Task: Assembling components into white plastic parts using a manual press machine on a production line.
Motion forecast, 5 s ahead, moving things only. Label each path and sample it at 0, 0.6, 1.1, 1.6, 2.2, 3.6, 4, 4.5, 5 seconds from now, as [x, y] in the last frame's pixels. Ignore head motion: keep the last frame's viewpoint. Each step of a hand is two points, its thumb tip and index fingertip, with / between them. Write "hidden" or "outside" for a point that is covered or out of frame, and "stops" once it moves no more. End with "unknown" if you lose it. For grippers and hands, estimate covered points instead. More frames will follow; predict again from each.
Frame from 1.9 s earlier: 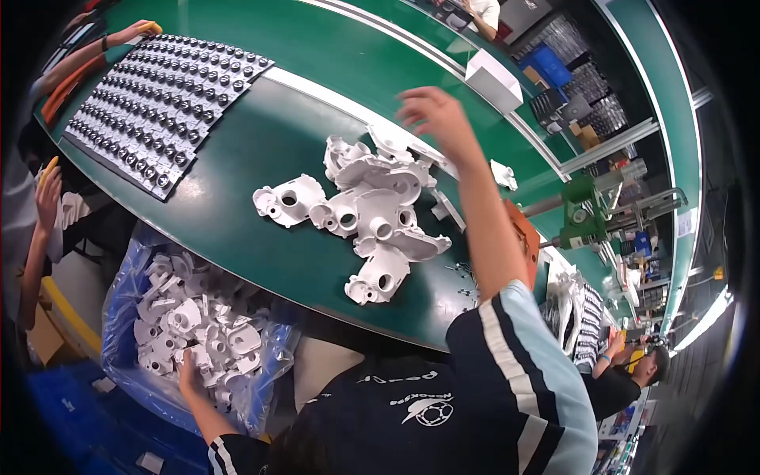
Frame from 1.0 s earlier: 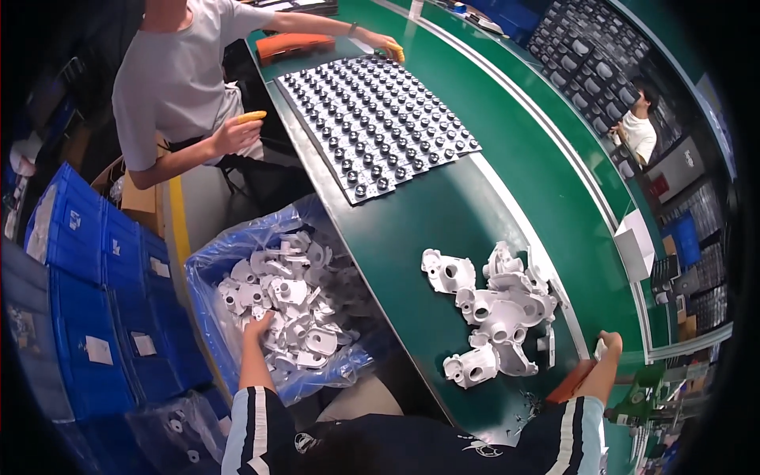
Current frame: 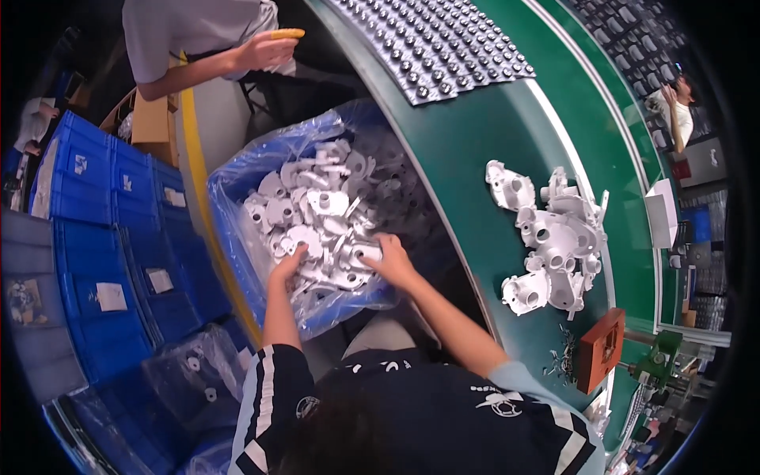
bunch of white plastic parts: [332, 243] [336, 246] [332, 244] [344, 239] [331, 245] [330, 211] [494, 149] [552, 137] [527, 154]
left hand: [304, 245]/[299, 255] [301, 245]/[300, 253] [313, 243]/[322, 249] [334, 240]/[324, 239] [318, 236]/[333, 238] [313, 240]/[299, 224] [536, 210]/[497, 160] [585, 186]/[560, 144] [547, 174]/[510, 139]
right hand: [367, 259]/[377, 246] [365, 215]/[367, 215] [352, 227]/[356, 224] [361, 229]/[371, 213] [341, 230]/[340, 235] [338, 241]/[352, 187] [546, 217]/[566, 163] [590, 196]/[593, 168] [585, 189]/[588, 181]

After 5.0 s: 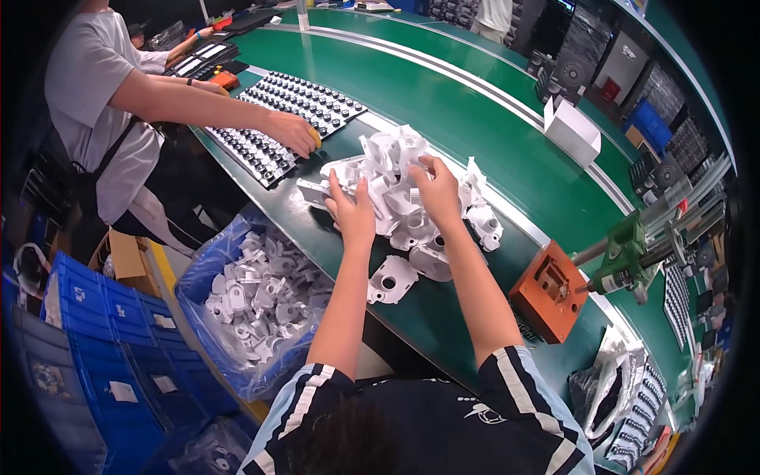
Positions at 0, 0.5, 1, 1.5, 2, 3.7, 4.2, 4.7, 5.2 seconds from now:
bunch of white plastic parts: [382, 172] [367, 182] stops
left hand: [362, 178]/[331, 172] [341, 193]/[319, 182] [243, 260]/[237, 258] [266, 337]/[241, 335] [282, 334]/[266, 325] [296, 320]/[288, 315] [302, 300]/[293, 309] [287, 317]/[286, 318] [242, 305]/[231, 314]
right hand: [411, 166]/[421, 158] [430, 175]/[438, 163] [326, 326]/[316, 304] [296, 322]/[300, 309] [322, 325]/[325, 317] [296, 333]/[297, 327] [299, 335]/[301, 330] [300, 319]/[304, 312] [312, 270]/[334, 256]

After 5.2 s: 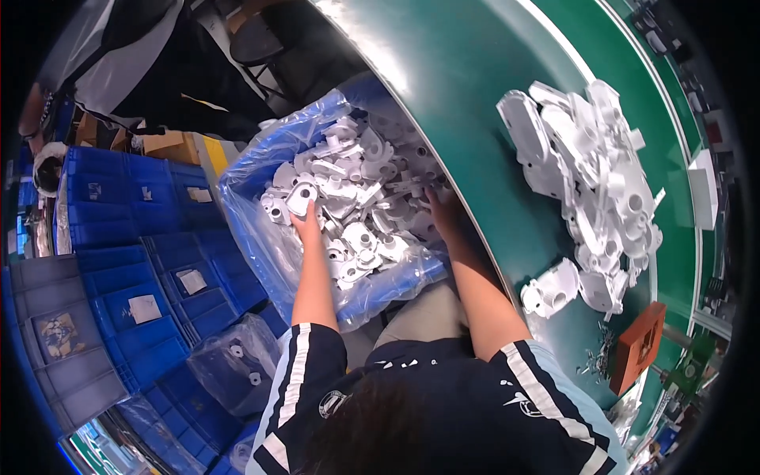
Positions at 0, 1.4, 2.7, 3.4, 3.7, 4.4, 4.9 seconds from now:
bunch of white plastic parts: hidden [395, 214] [389, 223] [393, 223] [389, 227] [386, 230] [381, 229]
left hand: [312, 204]/[293, 209] [368, 208]/[360, 219] [370, 232]/[361, 209] [375, 217]/[368, 212] [366, 234]/[359, 214] [363, 238]/[357, 216] [366, 233]/[353, 213]
right hand: [423, 190]/[450, 178] [433, 187]/[437, 182] [410, 216]/[431, 193] [422, 208]/[452, 188] [404, 214]/[425, 188] [399, 214]/[400, 219] [400, 217]/[407, 205]

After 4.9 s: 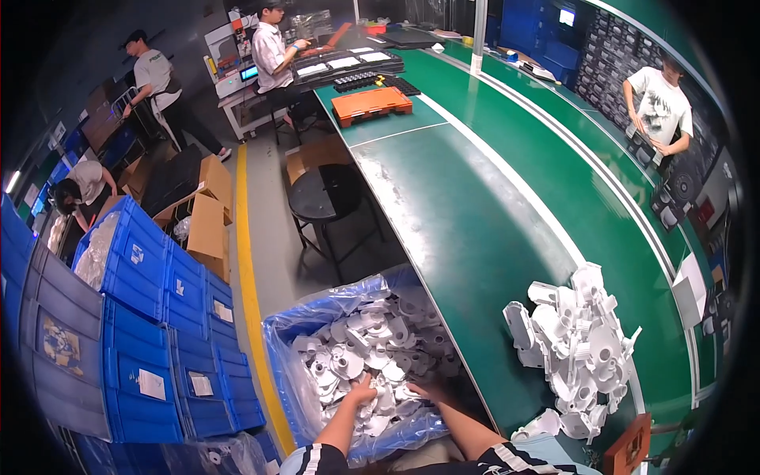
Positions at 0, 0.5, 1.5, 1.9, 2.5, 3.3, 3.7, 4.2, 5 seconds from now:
left hand: [376, 391]/[366, 372] [374, 391]/[365, 372] [390, 388]/[377, 375] [387, 387]/[379, 379] [393, 394]/[381, 377] [391, 383]/[374, 377] [384, 387]/[365, 372] [390, 384]/[369, 372] [392, 384]/[383, 375]

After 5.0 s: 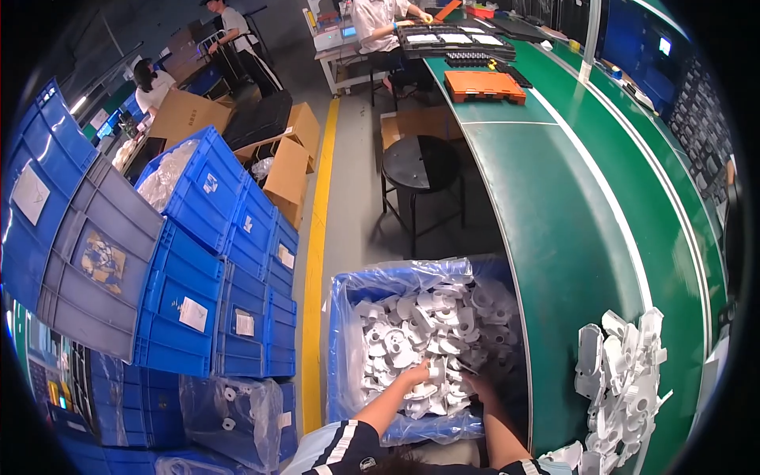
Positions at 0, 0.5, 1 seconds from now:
right hand: [460, 373]/[469, 367] [459, 371]/[473, 360] [463, 367]/[476, 353]

